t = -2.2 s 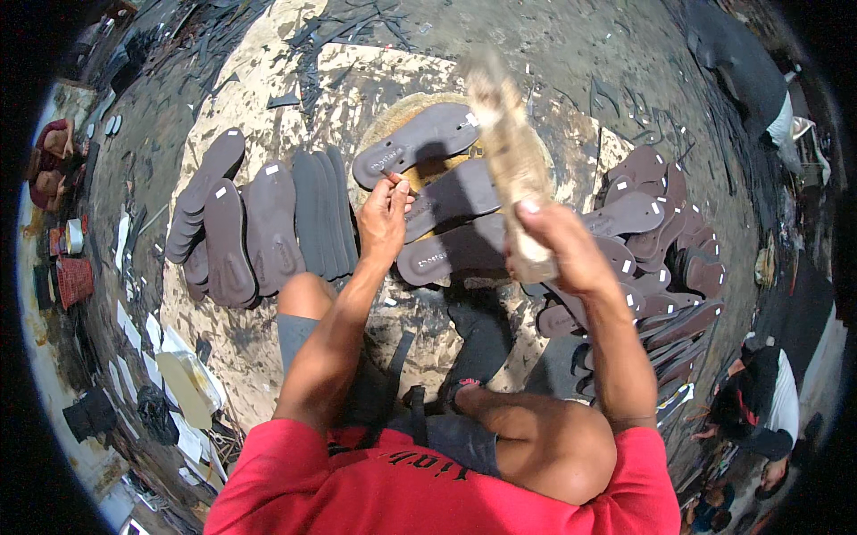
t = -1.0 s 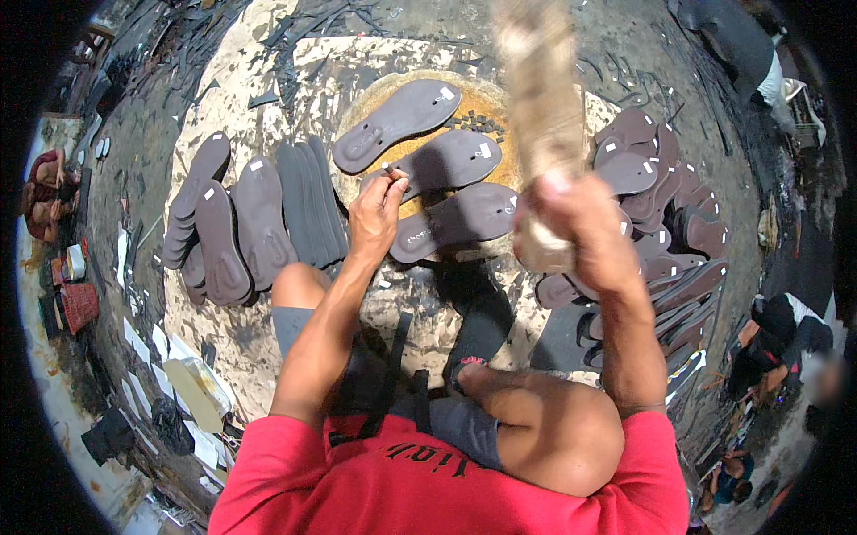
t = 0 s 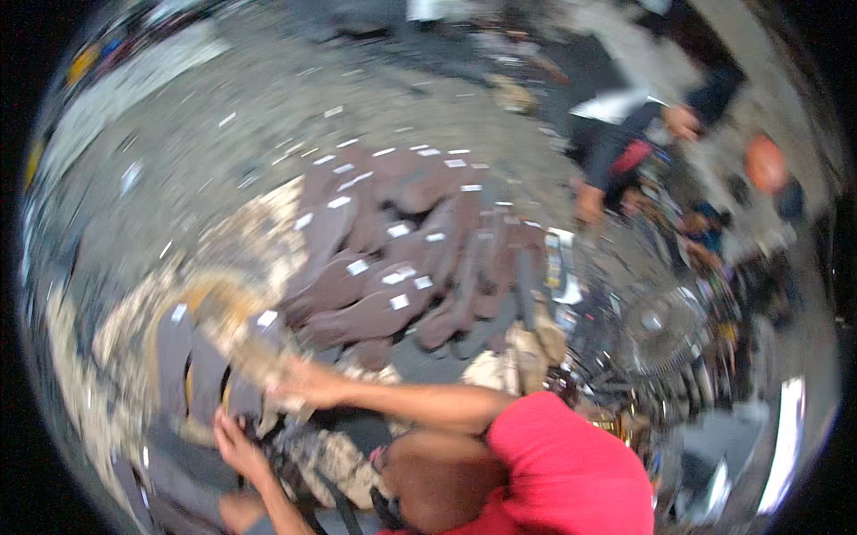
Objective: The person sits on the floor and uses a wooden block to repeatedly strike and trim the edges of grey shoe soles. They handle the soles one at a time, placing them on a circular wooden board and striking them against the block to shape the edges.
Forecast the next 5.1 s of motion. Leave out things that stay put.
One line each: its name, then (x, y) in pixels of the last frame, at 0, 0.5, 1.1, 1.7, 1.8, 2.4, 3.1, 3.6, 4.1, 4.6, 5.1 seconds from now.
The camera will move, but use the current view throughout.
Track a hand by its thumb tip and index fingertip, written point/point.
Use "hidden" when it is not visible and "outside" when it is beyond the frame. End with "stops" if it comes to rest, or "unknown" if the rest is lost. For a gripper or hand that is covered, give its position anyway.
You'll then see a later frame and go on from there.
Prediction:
wooden block mallet: (257, 358) (251, 352) (281, 349) (267, 381) (267, 380) (278, 374) (289, 368) (243, 351) (286, 365) (282, 370) (277, 380)
thin metal hole punch: (200, 409) (222, 403) (222, 405) (235, 396) (236, 395) (239, 394) (214, 387) (214, 383) (218, 381) (231, 390) (238, 390)
left hand: (222, 413)/(225, 406) (218, 397)/(221, 390) (212, 405)/(218, 395) (228, 398)/(236, 392) (227, 397)/(235, 391) (233, 393)/(239, 384) (214, 385)/(219, 381) (225, 383)/(227, 382) (214, 386)/(213, 383) (244, 391)/(244, 390) (257, 396)/(248, 385)
right hand: (274, 390)/(268, 369) (267, 389)/(264, 373) (306, 341)/(280, 383) (294, 413)/(286, 413) (293, 412)/(282, 409) (302, 376)/(283, 401) (304, 373)/(304, 387) (270, 366)/(273, 365) (306, 384)/(308, 384) (297, 377)/(304, 385) (308, 398)/(308, 394)

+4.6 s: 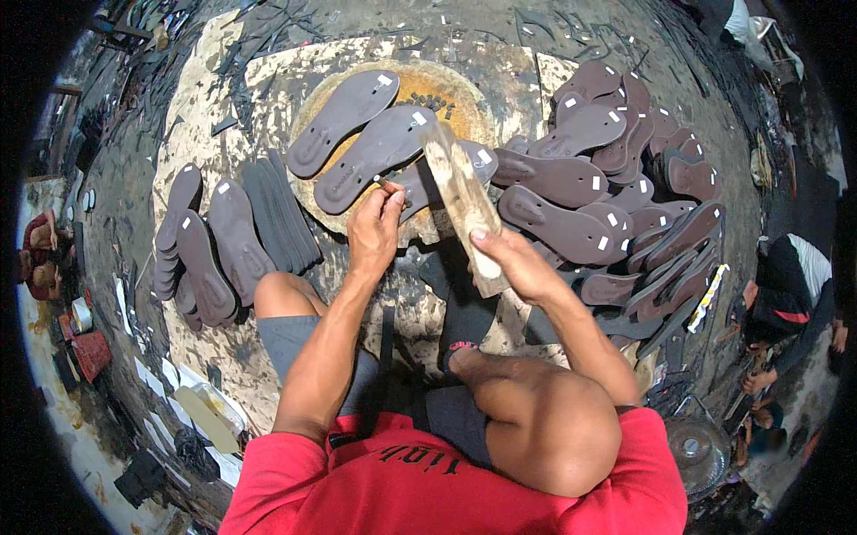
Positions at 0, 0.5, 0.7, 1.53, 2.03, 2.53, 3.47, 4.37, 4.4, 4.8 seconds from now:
wooden block mallet: (463, 209) (444, 213) (457, 224) (537, 204) (535, 209) (522, 207) (503, 211) (511, 207) (510, 206) (519, 201)
thin metal hole punch: (386, 186) (393, 191) (344, 177) (487, 265) (484, 269) (477, 268) (469, 274) (470, 270) stops
grey shoe sole: (375, 155) (375, 155) (375, 155) (375, 155) (375, 155) (338, 110) hidden hidden hidden hidden
grey shoe sole: (426, 182) (426, 182) (426, 182) (420, 147) (418, 148) (348, 108) (601, 221) stops
grey shoe sole: hidden hidden hidden hidden hidden hidden (260, 185) (322, 117) (341, 114) (351, 108)
grey shoe sole: hidden hidden hidden hidden hidden hidden (257, 176) (323, 109) (343, 105) (392, 140)
grey shoe sole: (238, 241) (238, 241) (238, 241) (238, 241) (238, 241) (238, 241) (252, 163) (324, 100) (346, 97) (397, 130)
left hand: (400, 197)/(398, 196) (407, 210)/(407, 194) (366, 181)/(369, 177) (370, 198)/(400, 174) (382, 201)/(376, 163) (330, 162)/(324, 120) (256, 187)/(237, 178) (303, 163)/(277, 119) (317, 159)/(300, 111) (376, 182)/(371, 141)
right hand: (477, 228)/(468, 238) (463, 253)/(458, 247) (467, 255)/(462, 253) (513, 240)/(513, 233) (512, 246)/(510, 241) (502, 245)/(502, 239) (490, 250)/(489, 245) (493, 244)/(492, 239) (494, 244)/(493, 239) (502, 242)/(501, 235)

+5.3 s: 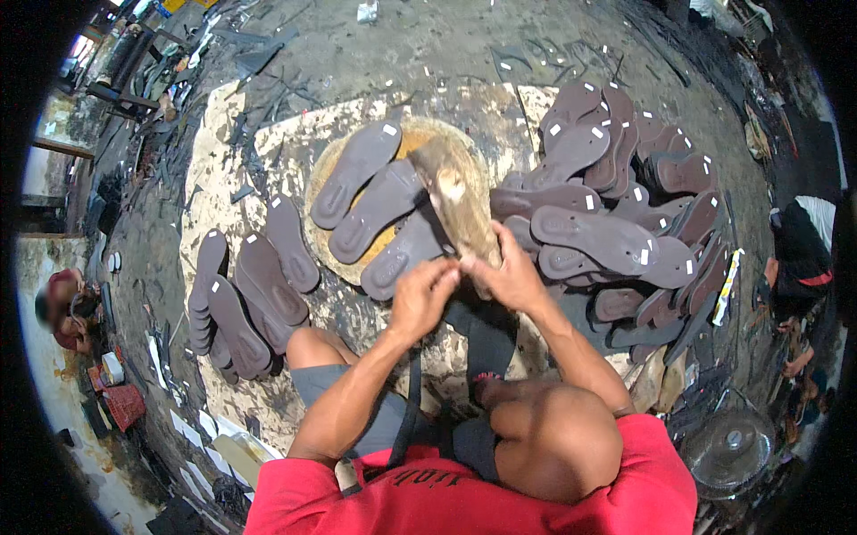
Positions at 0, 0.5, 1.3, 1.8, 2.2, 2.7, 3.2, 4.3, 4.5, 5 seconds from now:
wooden block mallet: (458, 207) (488, 239) (497, 233) (474, 232) (484, 244) (512, 128) (453, 204) (411, 142) (425, 158) (387, 101)
thin metal hole punch: (456, 255) (424, 209) (433, 207) (404, 188) (381, 172) (391, 169) (395, 181) (336, 154) (326, 150) (316, 183)
left hand: (453, 274)/(448, 260) (432, 211)/(432, 212) (440, 212)/(438, 213) (447, 231)/(446, 216) (389, 173)/(394, 175) (404, 175)/(401, 173) (408, 185)/(403, 179) (385, 151)/(382, 146) (336, 144)/(342, 145) (321, 181)/(325, 184)
right hand: (471, 258)/(489, 229) (490, 266)/(494, 256) (503, 255)/(495, 248) (490, 264)/(491, 251) (494, 268)/(484, 274) (531, 170)/(513, 163) (467, 223)/(467, 233) (422, 182)/(437, 177) (436, 173)/(446, 186) (408, 115)/(412, 147)

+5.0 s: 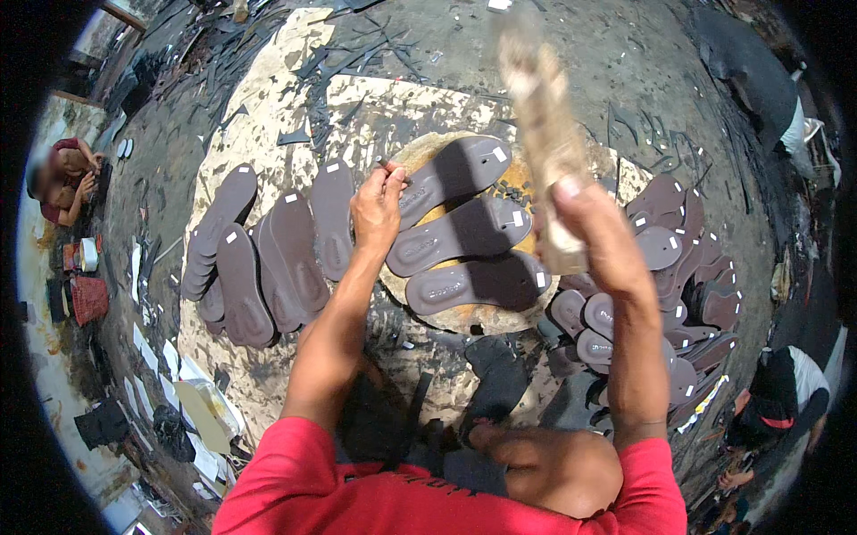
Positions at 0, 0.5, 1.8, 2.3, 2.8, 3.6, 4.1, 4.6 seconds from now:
wooden block mallet: (545, 147) (481, 210) (466, 230) (569, 188) (484, 268) (484, 285) (496, 286) (644, 380)
thin metal hole punch: (392, 170) (386, 169) (380, 201) (402, 215) (407, 212) (437, 245) (426, 257) (445, 261)
left hand: (400, 171)/(400, 173) (389, 175)/(394, 170) (391, 206)/(399, 209) (411, 224)/(410, 223) (417, 224)/(417, 216) (435, 257)/(432, 246) (433, 254)/(436, 249) (447, 279)/(444, 266)
right hand: (569, 185)/(542, 207) (494, 233)/(498, 242) (479, 255)/(478, 268) (594, 233)/(552, 237) (493, 294)/(485, 297) (494, 322)/(498, 297) (505, 314)/(487, 325) (525, 360)/(531, 314)

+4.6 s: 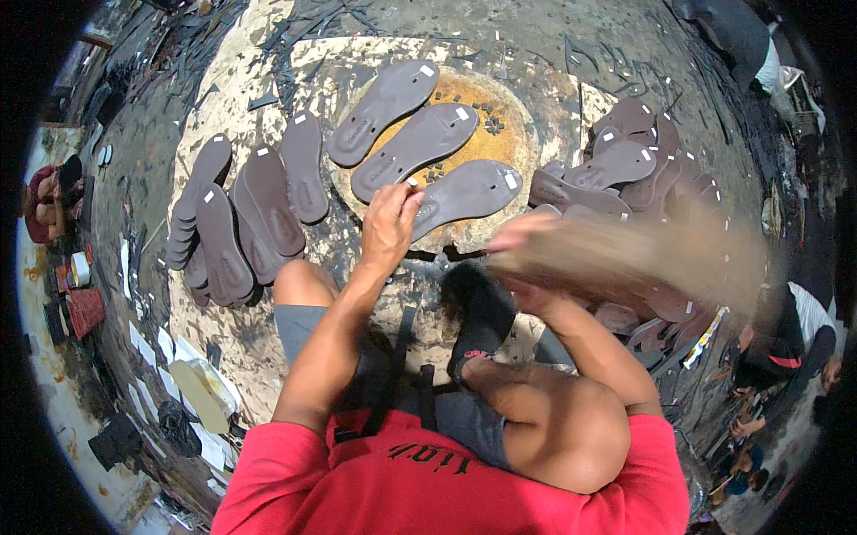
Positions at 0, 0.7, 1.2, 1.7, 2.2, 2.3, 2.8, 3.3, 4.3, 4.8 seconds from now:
wooden block mallet: (629, 261) (482, 231) (679, 176) (480, 237) (538, 169) (533, 172) (506, 180) (535, 170) stops
thin metal hole punch: (411, 185) (410, 197) (421, 196) (372, 181) (421, 194) (429, 196) (469, 207) (493, 213) (488, 213) (487, 230)
grey shoe sole: (383, 110) (383, 110) (383, 110) (383, 110) (383, 110) (383, 110) (432, 100) hidden hidden hidden
grey shoe sole: (415, 148) (415, 148) (415, 148) (415, 148) (415, 148) (415, 148) (430, 94) hidden hidden hidden
grey shoe sole: (458, 195) (458, 195) (458, 195) (458, 195) (464, 189) (439, 140) (420, 85) hidden hidden hidden
grey shoe sole: hidden hidden hidden hidden hidden hidden hidden hidden (420, 107) (428, 151)
grey shoe sole: hidden hidden hidden hidden hidden hidden hidden hidden (406, 96) (461, 198)
left hand: (416, 202)/(411, 190) (418, 202)/(419, 201) (427, 213)/(425, 207) (406, 201)/(404, 195) (424, 218)/(424, 169) (408, 190)/(405, 141) (411, 145)/(399, 90) (323, 179)/(291, 150) (385, 145)/(385, 90) (452, 235)/(452, 190)
right hand: (491, 244)/(495, 206) (493, 257)/(479, 262) (660, 222)/(609, 187) (485, 269)/(478, 269) (513, 223)/(523, 213) (508, 213)/(525, 205) (499, 188)/(513, 192) (523, 191)/(522, 190) (516, 194)/(516, 193) (511, 206)/(521, 202)

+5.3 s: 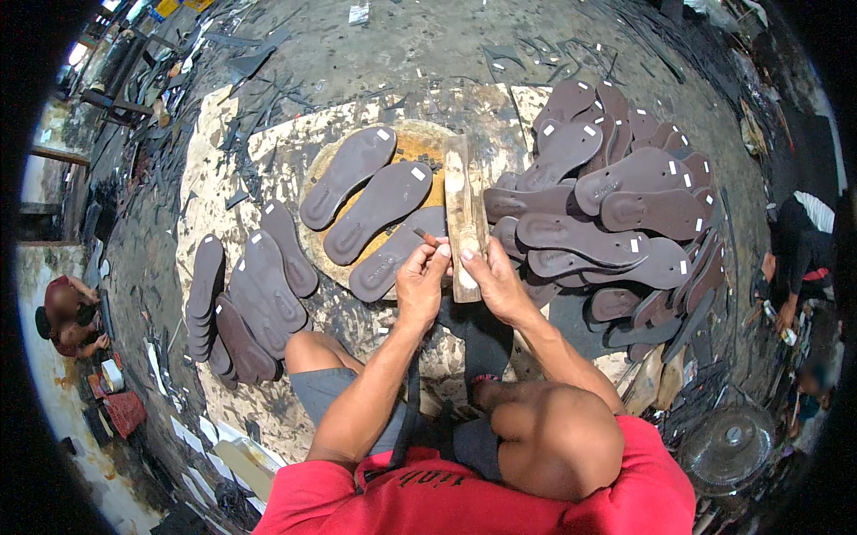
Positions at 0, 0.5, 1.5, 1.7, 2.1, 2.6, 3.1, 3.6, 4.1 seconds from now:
wooden block mallet: (463, 218) (483, 239) (480, 257) (482, 250) (603, 213) (451, 218) (440, 114) (418, 169) (406, 164)
thin metal hole punch: (430, 239) (421, 213) (385, 170) (386, 175) (409, 181) (344, 145) (359, 144) (365, 144) (309, 185)
left hand: (443, 246)/(446, 244) (431, 220)/(430, 219) (393, 170)/(395, 174) (395, 177)/(395, 178) (408, 192)/(406, 184) (347, 146)/(354, 144) (366, 144)/(367, 146) (361, 147)/(361, 144) (314, 182)/(319, 184)
right hand: (469, 252)/(469, 238) (488, 265)/(484, 267) (491, 281)/(484, 284) (492, 267)/(482, 277) (469, 217)/(480, 178) (461, 235)/(469, 255) (459, 128)/(448, 151) (430, 180)/(436, 202) (420, 180)/(424, 204)

